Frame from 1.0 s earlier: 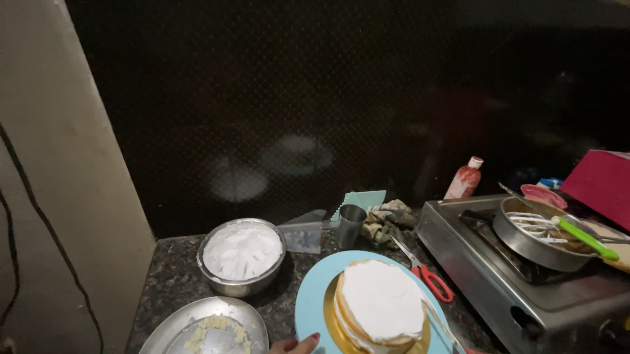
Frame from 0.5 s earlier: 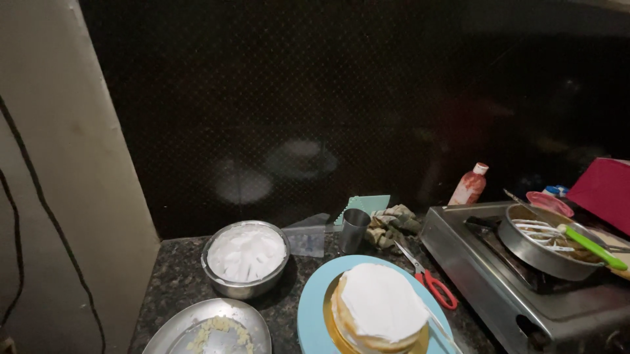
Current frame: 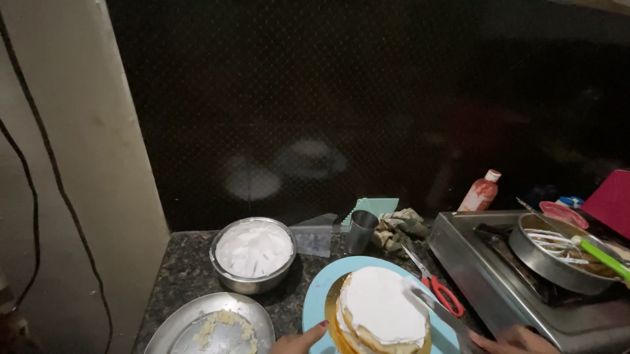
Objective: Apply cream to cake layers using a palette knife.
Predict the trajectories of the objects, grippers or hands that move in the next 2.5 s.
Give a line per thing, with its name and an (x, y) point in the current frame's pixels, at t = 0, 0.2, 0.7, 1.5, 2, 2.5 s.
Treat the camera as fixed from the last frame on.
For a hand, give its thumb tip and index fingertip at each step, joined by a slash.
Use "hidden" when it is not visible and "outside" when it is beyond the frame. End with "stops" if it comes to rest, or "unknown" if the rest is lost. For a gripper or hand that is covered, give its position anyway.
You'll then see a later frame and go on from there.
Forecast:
metal palette knife: hidden (388, 336) (287, 245) (265, 234) (384, 275) (399, 301)
steel bowl of whipped cream: (253, 254) (253, 254) (242, 254) (240, 250) (230, 253) (230, 253)
light blue turntable with layered cake: (380, 318) (377, 313) (342, 284) (342, 284) (342, 284) (347, 306)
left hand: (314, 346)/(325, 325) (308, 331)/(314, 314) (223, 276)/(200, 274) (210, 269)/(193, 257) unknown

